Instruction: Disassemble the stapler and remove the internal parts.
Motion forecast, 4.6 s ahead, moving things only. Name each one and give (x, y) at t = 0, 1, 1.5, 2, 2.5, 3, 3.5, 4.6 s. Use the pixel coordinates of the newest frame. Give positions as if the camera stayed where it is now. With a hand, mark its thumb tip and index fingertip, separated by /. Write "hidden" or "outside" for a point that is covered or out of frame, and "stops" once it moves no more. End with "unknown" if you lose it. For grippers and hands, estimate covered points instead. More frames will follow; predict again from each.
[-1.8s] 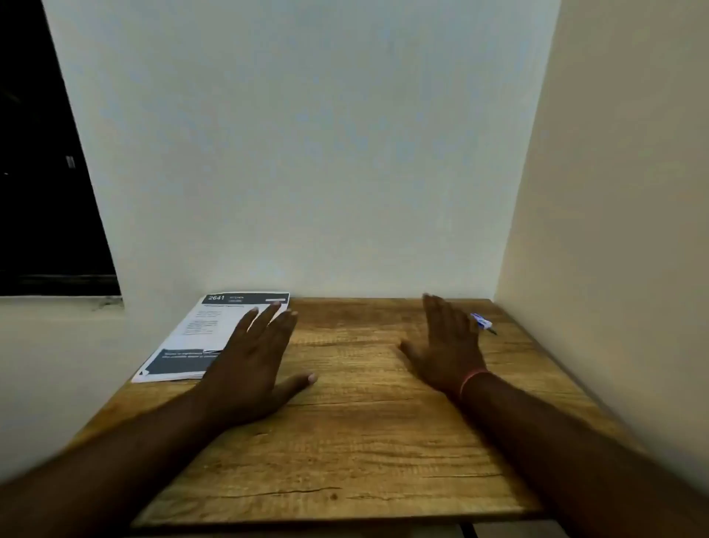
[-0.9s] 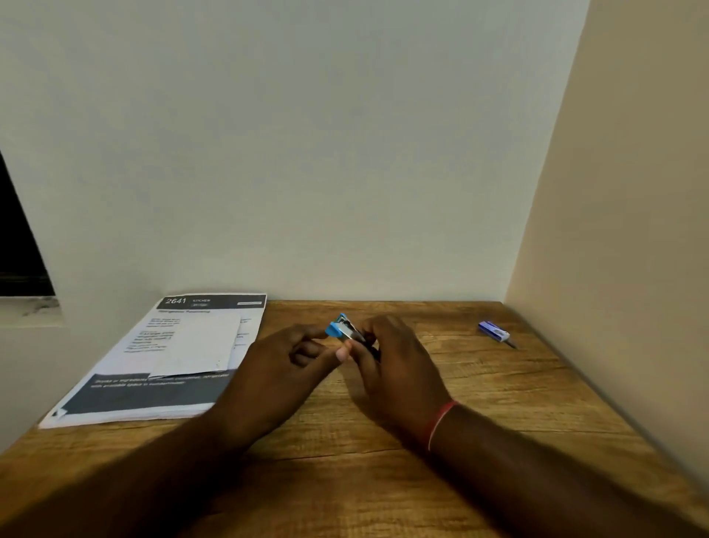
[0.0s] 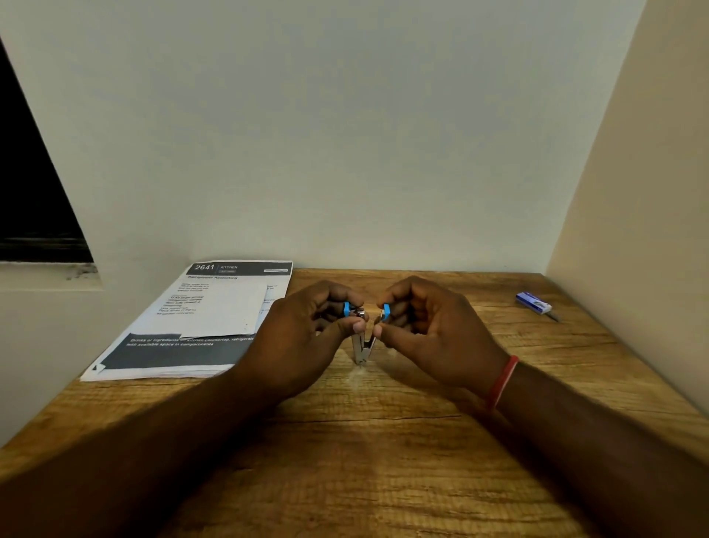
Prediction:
small metal stapler with blue tips: (364, 335) (363, 351) (364, 356) (364, 355) (359, 357) (369, 356) (370, 354) (372, 351)
left hand: (360, 323)/(359, 304) (362, 332)/(358, 304) (372, 329)/(364, 308) (366, 329)/(358, 315) (332, 351)/(321, 326) (360, 376)/(381, 326) (364, 366)/(385, 332) (357, 367)/(352, 362)
right hand: (376, 330)/(382, 309) (374, 328)/(366, 310) (370, 327)/(367, 326) (373, 325)/(370, 327) (406, 336)/(403, 336) (402, 330)/(397, 329) (400, 327)/(393, 326) (394, 319)/(386, 313)

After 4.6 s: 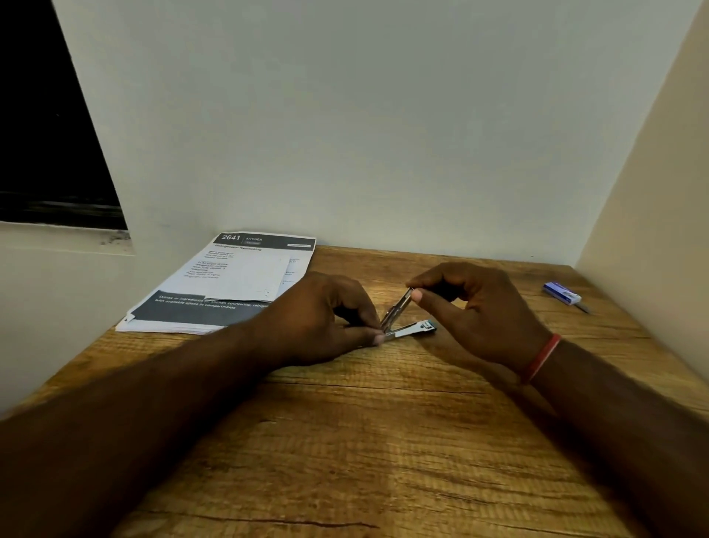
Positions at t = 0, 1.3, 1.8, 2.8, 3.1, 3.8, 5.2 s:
small metal stapler with blue tips: (395, 323) (373, 325) (357, 310) (363, 306) (361, 294) (375, 316) (400, 309)
left hand: (379, 338)/(374, 331) (376, 337)/(366, 327) (378, 321)/(374, 294) (369, 323)/(373, 293) (365, 299)/(377, 295) (369, 315)/(396, 284) (365, 318)/(377, 285)
right hand: (419, 293)/(411, 287) (403, 298)/(397, 284) (417, 291)/(410, 282) (409, 324)/(401, 315) (412, 304)/(400, 291) (415, 287)/(407, 288) (520, 276)/(546, 266)

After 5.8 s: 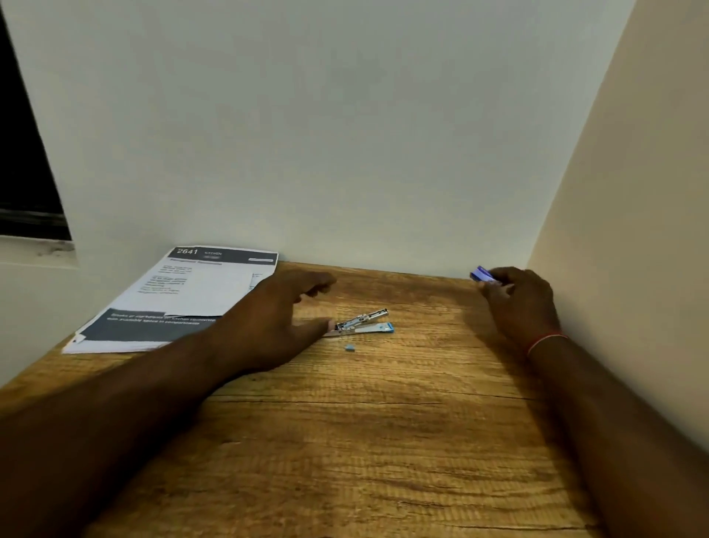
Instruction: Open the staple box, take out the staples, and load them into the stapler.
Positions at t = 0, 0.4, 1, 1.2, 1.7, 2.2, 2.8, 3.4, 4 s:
blue and white staple box: (485, 277) (349, 327) (356, 330) (351, 330) (336, 351) (325, 367) (330, 375) stops
short strip of staples: hidden hidden hidden hidden hidden hidden (358, 372) (358, 341) (352, 317)
left hand: (333, 320)/(335, 275) (341, 299)/(323, 311) (345, 316)/(335, 329) (339, 321)/(331, 332) (340, 375)/(337, 343) (319, 382)/(318, 363) (324, 383)/(317, 366) (326, 382)/(318, 364) (341, 320)/(343, 311)
right hand: (483, 282)/(487, 277) (351, 343)/(351, 319) (352, 343)/(351, 317) (354, 348)/(352, 310) (362, 365)/(352, 316) (366, 378)/(359, 350) (367, 377)/(364, 377) (365, 340)/(366, 341) (363, 323)/(361, 318)

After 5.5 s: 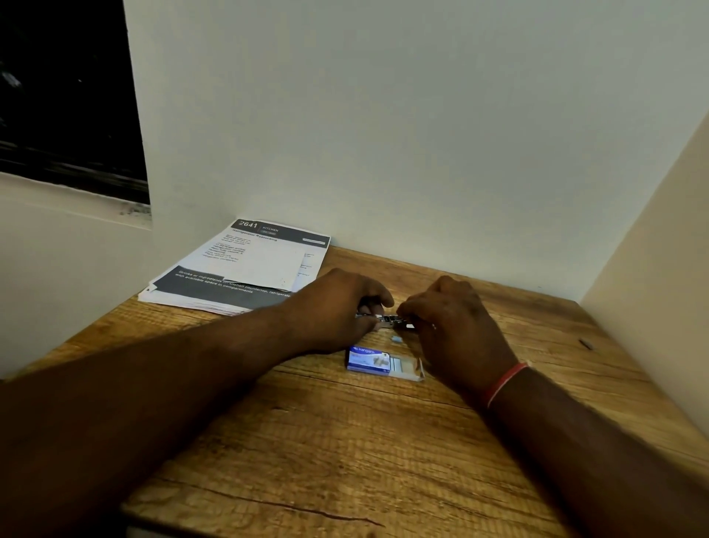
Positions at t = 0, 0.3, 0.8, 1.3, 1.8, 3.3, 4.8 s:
right hand: (405, 329)/(400, 317) (408, 319)/(401, 296) (411, 319)/(404, 294) (416, 318)/(403, 316) (413, 324)/(406, 317) (410, 327)/(398, 314) (422, 311)/(417, 302)

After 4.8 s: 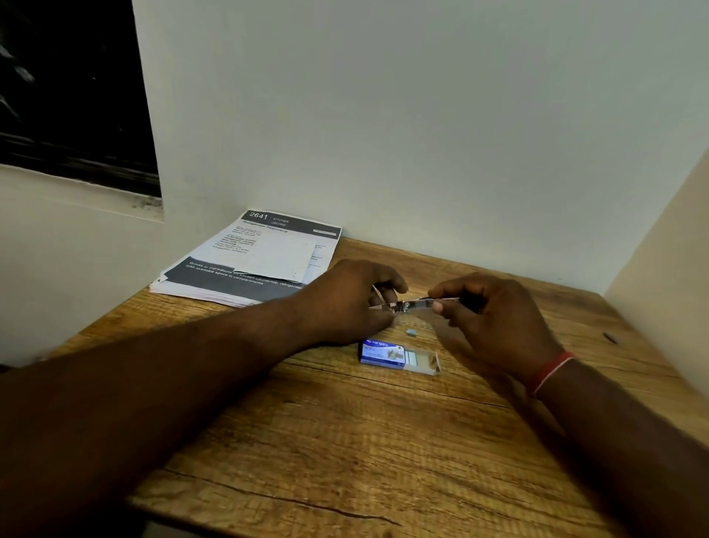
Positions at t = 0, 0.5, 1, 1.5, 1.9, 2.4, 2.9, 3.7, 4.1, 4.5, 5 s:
small metal stapler with blue tips: (405, 306) (404, 309) (408, 310) (415, 310) (430, 310) (433, 310) (428, 310) (428, 307) (423, 309) (430, 311) (431, 312)
short strip of staples: hidden (433, 341) (433, 341) (433, 341) (433, 341) (433, 341) (433, 341) (431, 337) (440, 308) (447, 299) (437, 300)
left hand: (393, 317)/(405, 290) (386, 313)/(392, 300) (384, 294)/(393, 299) (405, 316)/(419, 283) (431, 314)/(461, 290) (429, 317)/(436, 307) (419, 305)/(423, 300) (409, 310)/(422, 288) (410, 310)/(423, 286) (416, 305)/(428, 287) (419, 307)/(431, 285)
right hand: (437, 304)/(432, 294) (435, 323)/(429, 308) (441, 307)/(435, 292) (451, 308)/(454, 267) (451, 308)/(468, 260) (454, 306)/(470, 262) (458, 304)/(465, 271) (433, 339)/(431, 334) (449, 314)/(444, 309) (453, 302)/(449, 292) (440, 303)/(440, 268)

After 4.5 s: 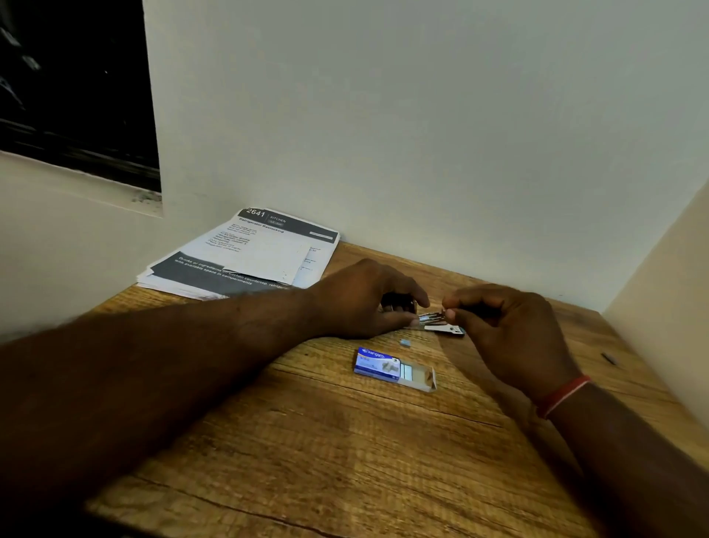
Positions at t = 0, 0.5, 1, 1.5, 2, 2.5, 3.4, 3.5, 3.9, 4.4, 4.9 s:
left hand: (412, 315)/(425, 297) (415, 317)/(428, 295) (416, 319)/(428, 299) (415, 314)/(426, 301) (416, 312)/(425, 297) (417, 313)/(422, 307) (423, 311)/(429, 296) (423, 313)/(430, 305) (421, 321)/(433, 315) (397, 322)/(397, 308) (405, 295)/(400, 289)
right hand: (450, 314)/(446, 303) (436, 314)/(438, 278) (434, 317)/(429, 272) (436, 320)/(436, 273) (435, 329)/(422, 313) (454, 326)/(451, 315) (462, 321)/(456, 315) (457, 322)/(450, 317) (454, 322)/(449, 314) (465, 316)/(459, 306) (469, 301)/(474, 277)

